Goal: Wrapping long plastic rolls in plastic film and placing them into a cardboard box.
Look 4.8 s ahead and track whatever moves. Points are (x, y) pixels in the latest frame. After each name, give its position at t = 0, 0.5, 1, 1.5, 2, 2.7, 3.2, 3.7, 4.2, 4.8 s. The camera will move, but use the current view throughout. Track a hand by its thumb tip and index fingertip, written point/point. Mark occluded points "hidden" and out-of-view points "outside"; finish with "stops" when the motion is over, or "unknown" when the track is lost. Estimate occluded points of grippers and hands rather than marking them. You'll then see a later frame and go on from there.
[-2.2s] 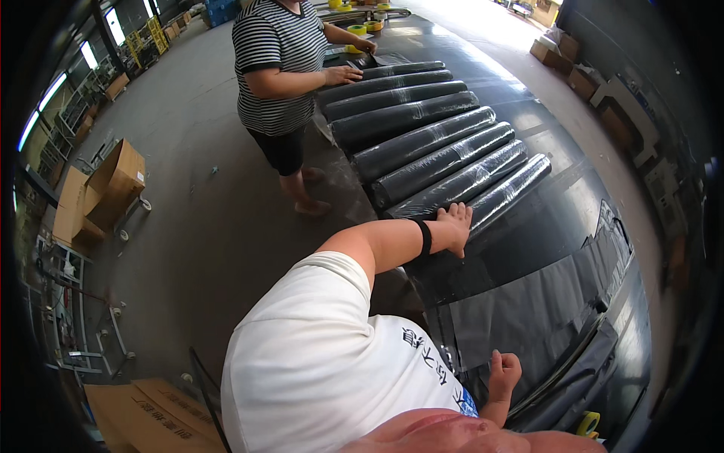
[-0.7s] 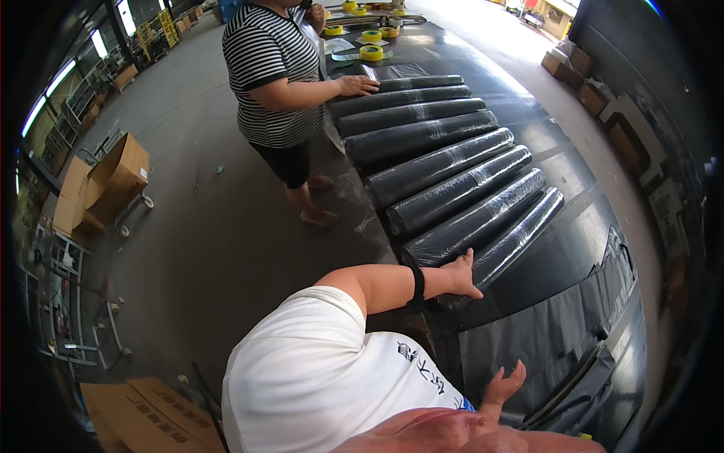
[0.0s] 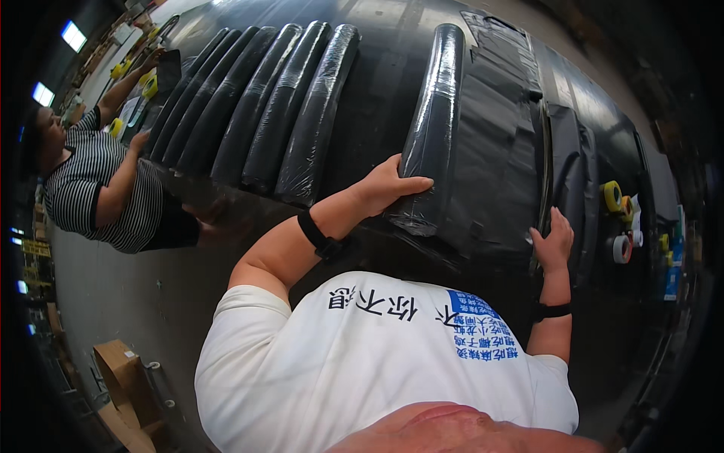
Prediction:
film-wrapped black roll: (434, 127) (508, 220) (493, 250) (458, 304) (468, 317) (476, 316) (474, 302) (477, 278) (468, 264) (453, 317)
gray plastic mailer bag: (493, 136) (493, 136) (463, 154) (468, 150) (473, 163) (478, 167) (464, 143) (470, 141) (446, 133) (484, 210)
left hand: (433, 182)/(431, 171) (450, 224)/(453, 205) (425, 211)/(428, 208) (440, 202)/(434, 198) (437, 225)/(447, 209) (459, 222)/(463, 219) (460, 202)/(431, 179) (477, 223)/(472, 233) (473, 198)/(464, 209) (464, 282)/(462, 281)
right hand: (538, 229)/(554, 205) (523, 225)/(503, 222) (473, 338)/(483, 304) (467, 373)/(481, 349) (469, 381)/(481, 358) (470, 385)/(476, 358) (470, 380)/(475, 349) (471, 324)/(478, 296) (465, 313)/(477, 282) (442, 333)/(463, 296)

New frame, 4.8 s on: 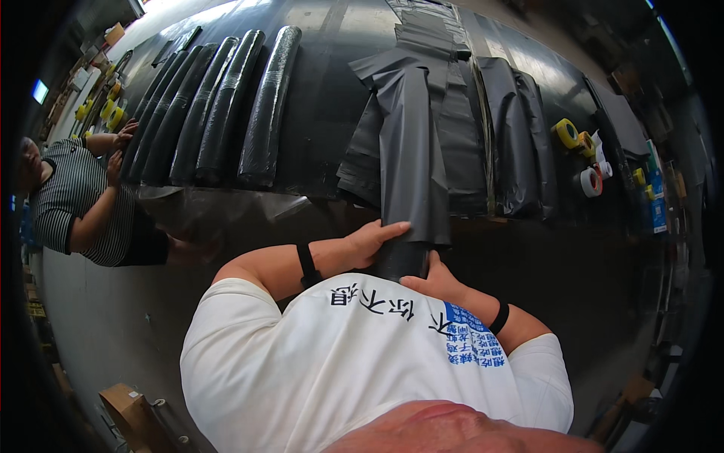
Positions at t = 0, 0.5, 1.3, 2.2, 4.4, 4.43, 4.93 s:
film-wrapped black roll: (405, 258) (433, 227) (434, 210) (431, 197) (413, 187) (416, 187) (421, 201)
gray plastic mailer bag: (409, 147) (441, 133) (447, 124) (436, 120) (416, 102) (415, 103) (427, 111)
left hand: (408, 222)/(413, 228) (440, 207)/(434, 215) (411, 217)/(416, 210) (412, 193)/(418, 200) (391, 182)/(378, 159) (394, 186)/(382, 161) (408, 202)/(395, 200)
right hand: (400, 282)/(420, 246) (436, 225)/(442, 213) (429, 224)/(445, 215) (431, 215)/(452, 186) (420, 189)/(431, 156) (422, 186)/(436, 159) (429, 189)/(423, 185)

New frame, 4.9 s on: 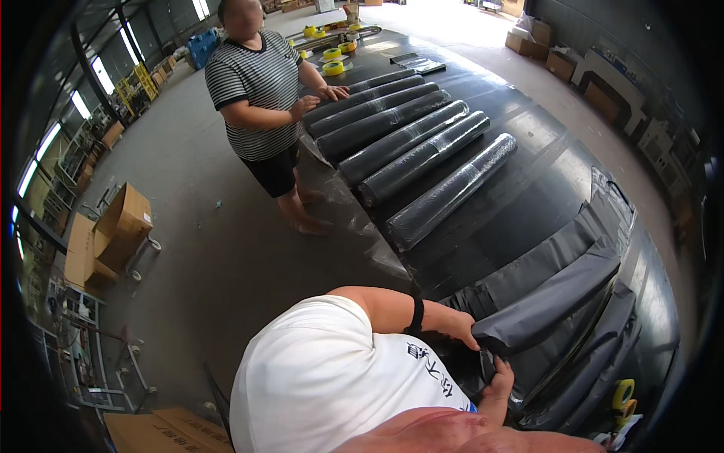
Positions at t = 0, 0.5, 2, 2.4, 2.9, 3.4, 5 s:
gray plastic mailer bag: (549, 300) (558, 327) (557, 319) (555, 317) (556, 315) (559, 323) (546, 327)
left hand: (473, 353)/(466, 342) (491, 362)/(480, 362) (495, 359)/(487, 360) (493, 346)/(483, 351) (488, 375)/(488, 363) (487, 381)/(493, 370) (447, 376)/(446, 372)
right hand: (495, 358)/(494, 351) (502, 375)/(498, 368) (519, 369)/(500, 369) (510, 374)/(499, 370) (510, 370)/(507, 366) (502, 374)/(488, 373) (454, 379)/(465, 371)

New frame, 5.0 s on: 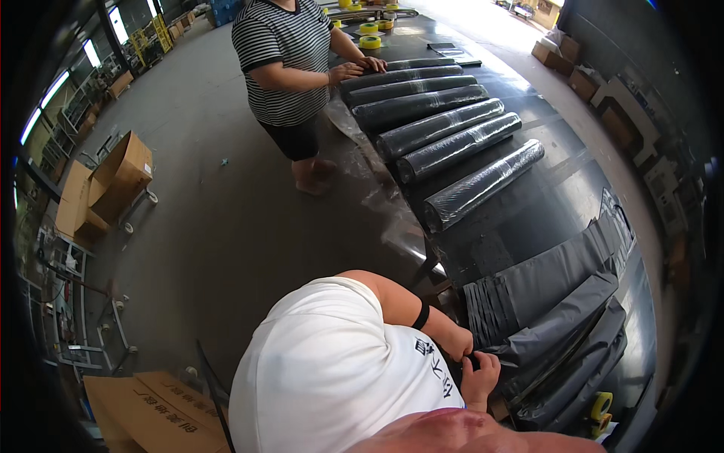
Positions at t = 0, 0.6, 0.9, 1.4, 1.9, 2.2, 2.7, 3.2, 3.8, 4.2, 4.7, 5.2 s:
gray plastic mailer bag: (551, 325) (548, 325) (548, 329) (532, 339) (536, 341) (537, 343) (542, 332) (555, 317) (564, 315) (565, 318) (566, 314) (578, 338)
left hand: (455, 360)/(454, 356) (447, 352)/(449, 350) (440, 357)/(442, 356) (443, 352)/(445, 350) (448, 334)/(464, 335) (474, 343)/(493, 363) (480, 344)/(494, 349) (509, 328)/(512, 317) (518, 346)/(528, 324) (515, 355)/(522, 332) (523, 351)/(522, 327) (530, 384)/(534, 363)
right hand: (465, 363)/(476, 356) (456, 366)/(464, 367) (449, 363)/(455, 364) (454, 359)/(463, 358) (396, 423)/(399, 424) (436, 419)/(463, 420) (489, 389)/(497, 376) (518, 366)/(526, 366) (535, 350)/(545, 357) (537, 342)/(540, 349) (537, 343)/(542, 352) (539, 374)/(552, 372)

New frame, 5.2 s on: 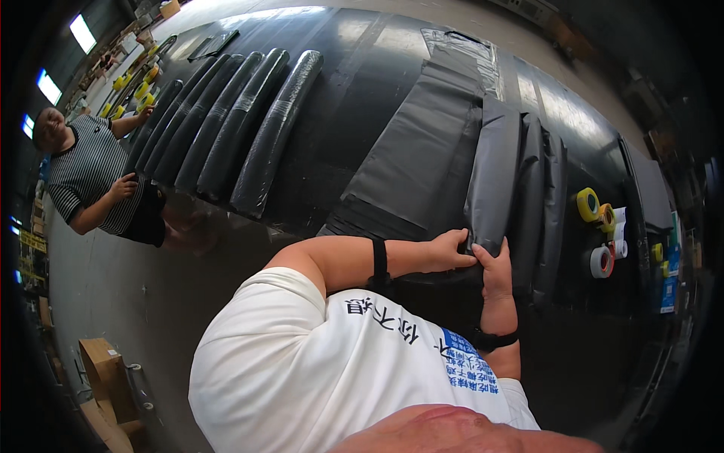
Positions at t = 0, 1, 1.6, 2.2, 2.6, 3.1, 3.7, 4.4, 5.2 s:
gray plastic mailer bag: (493, 176) (505, 164) stops
film-wrapped black roll: (275, 130) (279, 140) (348, 173) (388, 238) (342, 206) (345, 147) (342, 126) (361, 132) (362, 119)
left hand: (473, 261)/(465, 235) (272, 189)/(281, 188) (349, 282)/(338, 241) (338, 275)/(345, 254) (253, 255)/(264, 233) (142, 170)/(141, 167) (146, 131)/(151, 124) (160, 123)/(167, 114) (159, 139)/(159, 121)
right hand: (474, 245)/(493, 228) (326, 236)/(349, 206) (345, 229)/(353, 212) (392, 304)/(405, 281) (349, 236)/(355, 229) (341, 190)/(363, 176) (325, 169)/(354, 154) (342, 204)/(370, 201) (373, 192)/(393, 187)

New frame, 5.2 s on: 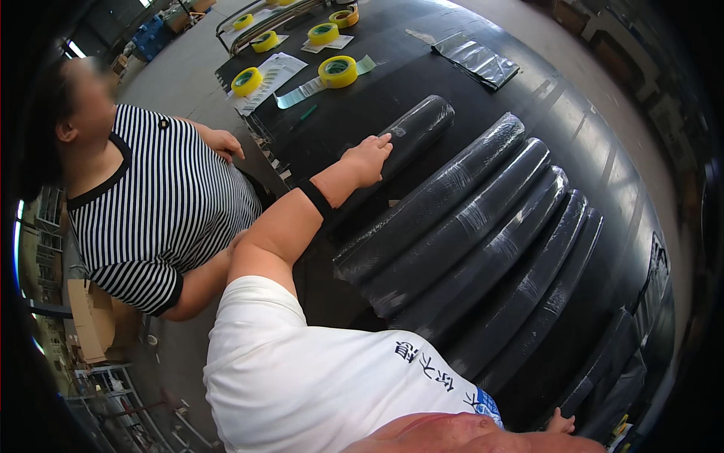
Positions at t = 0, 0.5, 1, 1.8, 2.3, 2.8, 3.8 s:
film-wrapped black roll: (387, 153) (381, 165) (396, 118) (419, 87) (427, 55) (434, 48) (455, 65)
left hand: (379, 180)/(390, 143) (338, 224)/(313, 182) (389, 141)/(366, 107) (388, 152)/(390, 134) (421, 102)/(421, 92) (425, 92)/(420, 80) unknown
right hand: (558, 416)/(568, 420) (529, 428)/(552, 437) (529, 426)/(552, 437) (527, 426)/(553, 439) (527, 428)/(554, 440) (526, 428)/(550, 439) (528, 420)/(557, 425)

